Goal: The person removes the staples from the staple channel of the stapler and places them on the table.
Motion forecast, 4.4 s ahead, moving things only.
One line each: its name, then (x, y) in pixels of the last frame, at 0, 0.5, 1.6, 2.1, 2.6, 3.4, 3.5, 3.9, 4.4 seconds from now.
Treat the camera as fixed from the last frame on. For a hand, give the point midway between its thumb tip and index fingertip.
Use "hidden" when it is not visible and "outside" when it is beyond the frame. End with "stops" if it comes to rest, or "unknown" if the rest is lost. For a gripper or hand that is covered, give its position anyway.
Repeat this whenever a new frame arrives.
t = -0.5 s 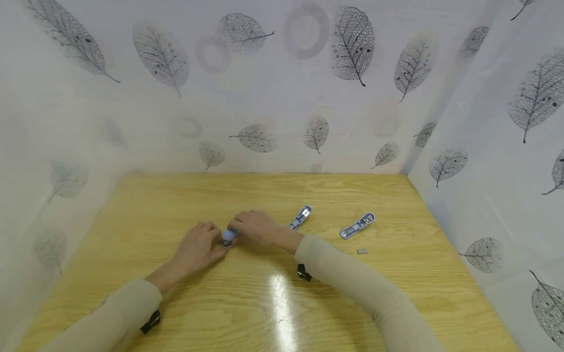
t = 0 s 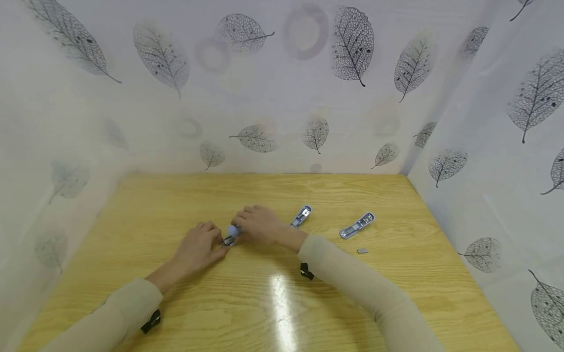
right hand: (233, 234) (237, 230) (247, 225) (247, 220) (246, 228) (231, 237) (230, 238) stops

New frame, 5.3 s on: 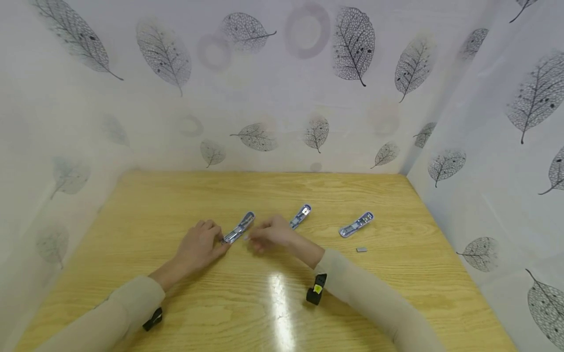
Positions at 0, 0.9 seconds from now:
strip of silver staples: (248, 240) (236, 256)
right hand: (248, 237) (237, 256)

